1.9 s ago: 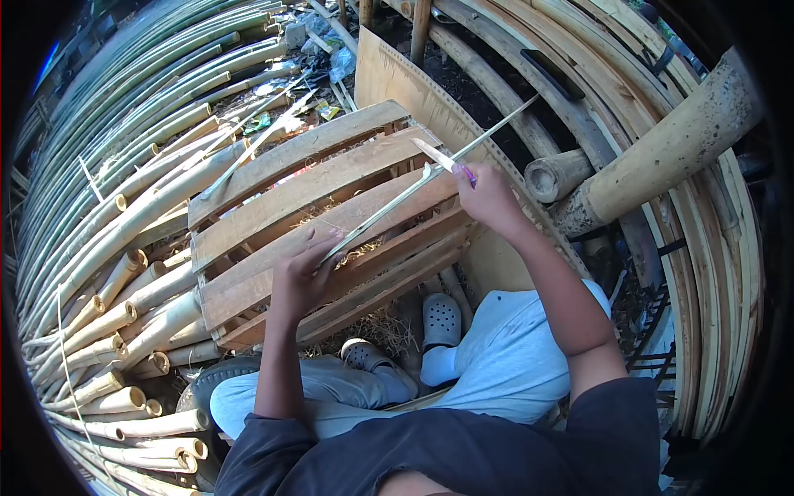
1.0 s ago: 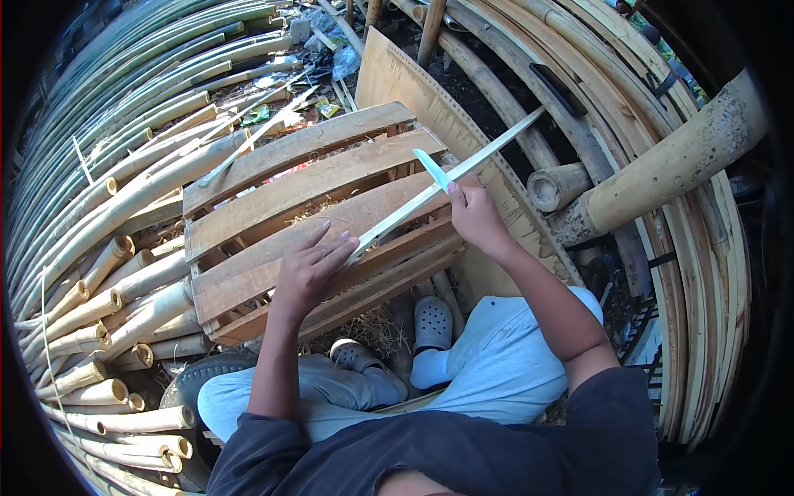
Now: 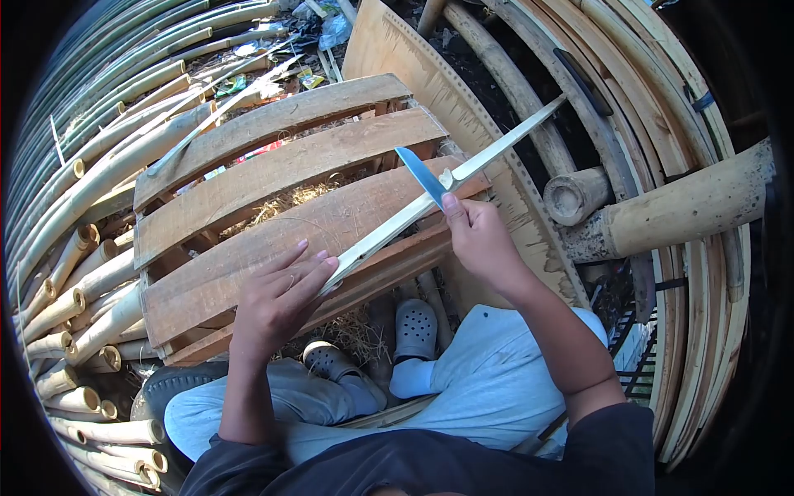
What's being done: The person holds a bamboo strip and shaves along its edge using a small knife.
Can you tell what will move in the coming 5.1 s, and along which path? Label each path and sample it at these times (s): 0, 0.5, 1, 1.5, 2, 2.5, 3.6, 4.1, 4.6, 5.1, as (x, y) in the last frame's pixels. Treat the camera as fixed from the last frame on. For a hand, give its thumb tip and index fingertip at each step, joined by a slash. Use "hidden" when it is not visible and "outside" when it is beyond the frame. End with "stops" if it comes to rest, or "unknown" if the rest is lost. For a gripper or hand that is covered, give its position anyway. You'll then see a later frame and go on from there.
small knife with pink handle: (434, 188) (434, 193) (419, 204) (413, 206) (405, 212) (433, 194) (444, 180) (448, 176) (431, 192) (417, 203)
right hand: (442, 196)/(455, 236) (439, 201)/(444, 243) (424, 214)/(433, 253) (420, 211)/(430, 245) (416, 220)/(426, 254) (443, 198)/(451, 239) (448, 188)/(455, 229) (453, 185)/(450, 230) (440, 202)/(440, 238) (430, 215)/(425, 251)

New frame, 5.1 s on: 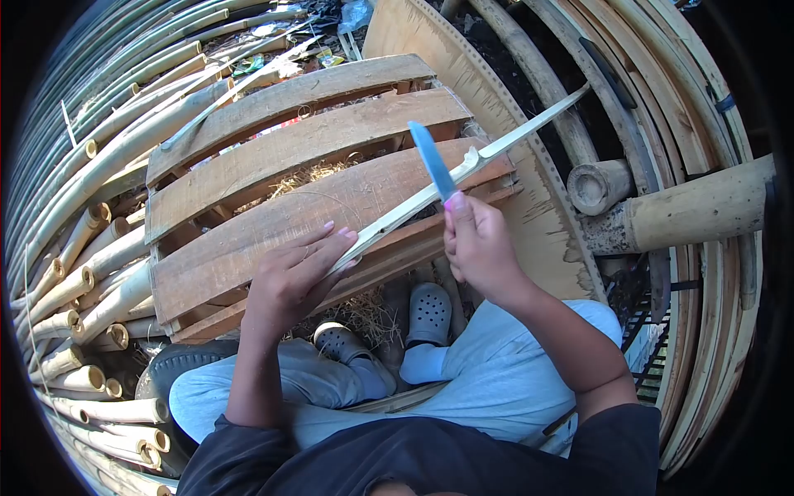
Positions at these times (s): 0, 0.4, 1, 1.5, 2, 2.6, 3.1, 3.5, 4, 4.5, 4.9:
small knife with pink handle: (443, 181) (426, 191) (410, 209) (431, 181) (439, 173) (467, 151) (460, 154) (432, 176) (430, 176) (450, 162) (427, 177)
right hand: (455, 194)/(449, 231) (438, 204)/(433, 238) (422, 223)/(427, 254) (438, 195)/(442, 228) (445, 184)/(449, 215) (475, 161)/(472, 190) (468, 167)/(463, 199) (437, 187)/(439, 223) (438, 191)/(440, 228) (458, 175)/(458, 215) (439, 187)/(441, 220)

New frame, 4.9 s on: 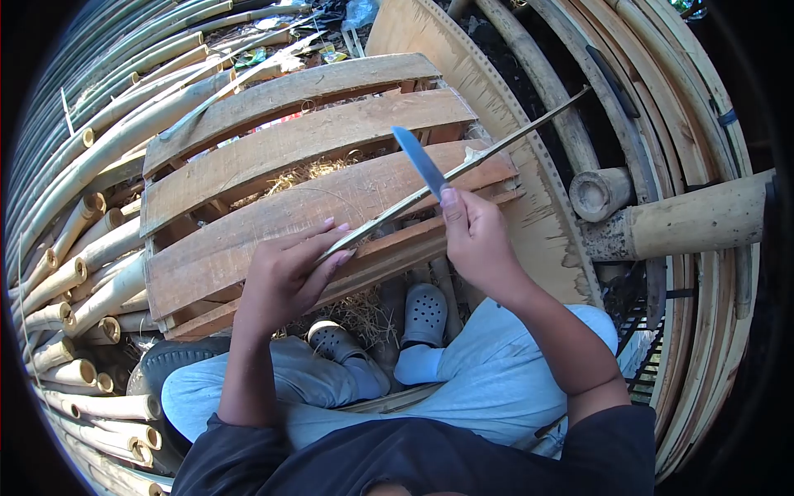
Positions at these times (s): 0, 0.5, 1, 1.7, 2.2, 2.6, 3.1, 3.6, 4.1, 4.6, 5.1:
small knife with pink handle: (434, 177) (427, 189) (423, 195) (432, 177) (435, 176) (433, 189) (468, 164) (477, 155) stops
left hand: (344, 257)/(345, 232) (346, 260)/(348, 235) (347, 262)/(347, 236) (343, 263)/(349, 232) (350, 264)/(348, 234) (344, 262)/(351, 232) (350, 261)/(355, 234) (354, 264)/(363, 233) stops
right hand: (447, 189)/(445, 221) (436, 198)/(437, 233) (429, 206)/(426, 235) (434, 194)/(438, 224) (431, 200)/(432, 232) (444, 197)/(452, 225) (481, 173)/(485, 207) (486, 164)/(496, 200) (475, 164)/(484, 202) (461, 179)/(469, 216) (469, 171)/(472, 208)

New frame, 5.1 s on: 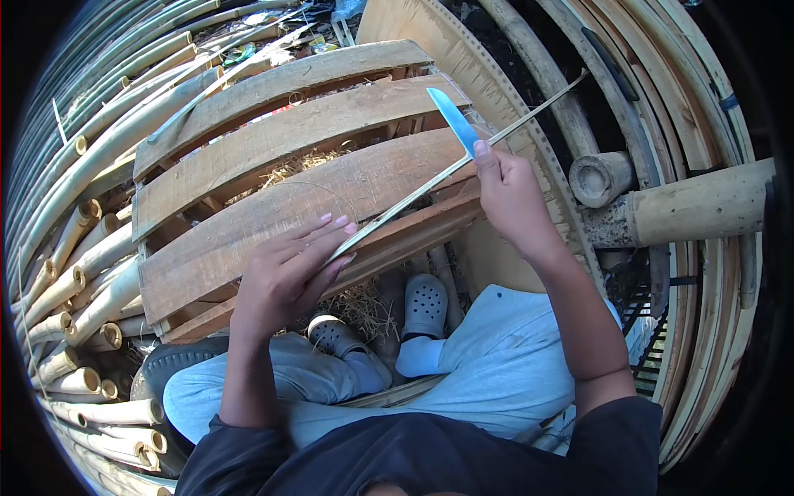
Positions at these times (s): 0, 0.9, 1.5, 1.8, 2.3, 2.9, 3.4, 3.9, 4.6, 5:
thin bamboo strip: (455, 165) (452, 164) (446, 166) (444, 165) (442, 166) (448, 183) (466, 155) stops
small knife with pink handle: (468, 136) (408, 188) (415, 173) (393, 192) (376, 206) (436, 185) (444, 168) (427, 182) (439, 167) (376, 226)
left hand: (345, 260)/(352, 227) (344, 258)/(346, 229) (342, 260)/(344, 228) (343, 261)/(342, 228) (341, 260)/(342, 229) (352, 280)/(366, 244) (344, 254)/(354, 227) (342, 250)/(344, 228) stops
right hand: (463, 158)/(468, 196) (415, 198)/(422, 233) (413, 189)/(418, 231) (399, 203)/(404, 242) (380, 219)/(387, 253) (415, 202)/(426, 227) (439, 177)/(445, 205) (431, 197)/(441, 233) (440, 180)/(441, 219) (382, 244)/(393, 278)

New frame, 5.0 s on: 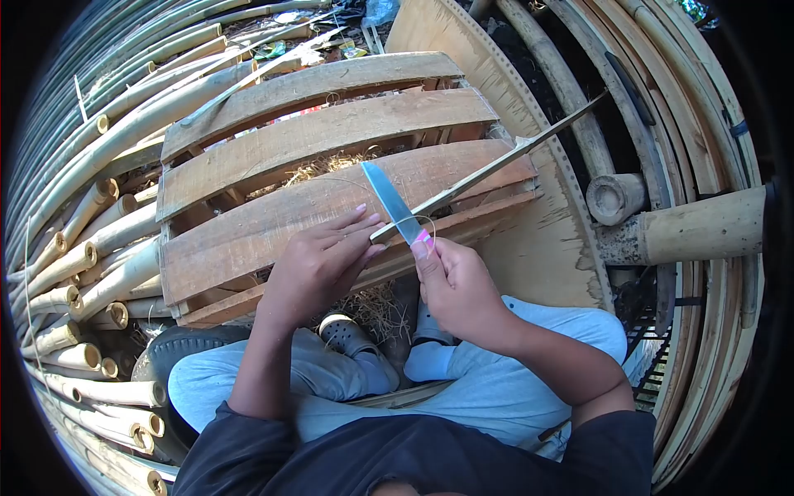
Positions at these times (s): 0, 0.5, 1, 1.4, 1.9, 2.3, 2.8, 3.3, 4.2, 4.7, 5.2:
thin bamboo strip: (493, 166) (489, 167) (496, 172) (500, 178) (481, 181) (486, 179) (488, 184) (490, 190) (487, 193) (482, 186) (476, 179)
small knife with pink handle: (409, 227) (413, 211) (509, 152) (493, 165) (475, 174) (516, 153) (500, 171) (487, 185) (479, 190) (462, 203) (459, 193)
left hand: (373, 250)/(380, 226) (372, 250)/(378, 228) (365, 263)/(380, 237) (379, 276)/(388, 254) (376, 258)/(386, 226) (374, 257)/(394, 228) (374, 265)/(395, 231) (372, 271)/(397, 236) (377, 271)/(399, 234) (376, 262)/(386, 228) (372, 252)/(382, 228)
right hand: (415, 243)/(421, 277) (414, 229)/(420, 265) (507, 167)/(513, 148) (494, 182)/(503, 176) (484, 184)/(487, 173) (525, 162)/(526, 181) (511, 175)/(514, 202) (495, 190)/(503, 225) (484, 197)/(490, 233) (467, 208)/(478, 242) (475, 193)/(478, 226)

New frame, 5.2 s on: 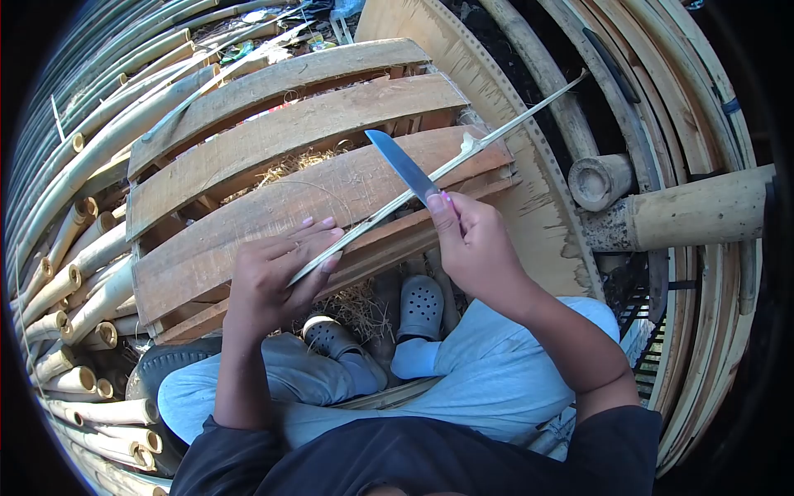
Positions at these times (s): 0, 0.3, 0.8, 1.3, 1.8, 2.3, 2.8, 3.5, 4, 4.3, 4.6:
small knife with pink handle: (423, 187) (423, 182) (422, 181) (404, 196) (421, 169) (436, 156) (405, 181) (389, 199) (439, 165) stops
right hand: (440, 187)/(448, 221) (428, 192)/(440, 225) (428, 189)/(435, 219) (411, 205)/(417, 236) (417, 187)/(428, 222) (424, 177)/(433, 206) (401, 197)/(413, 223) (389, 215)/(399, 238) (438, 183)/(438, 206) (441, 179)/(446, 206) (438, 180)/(438, 203)

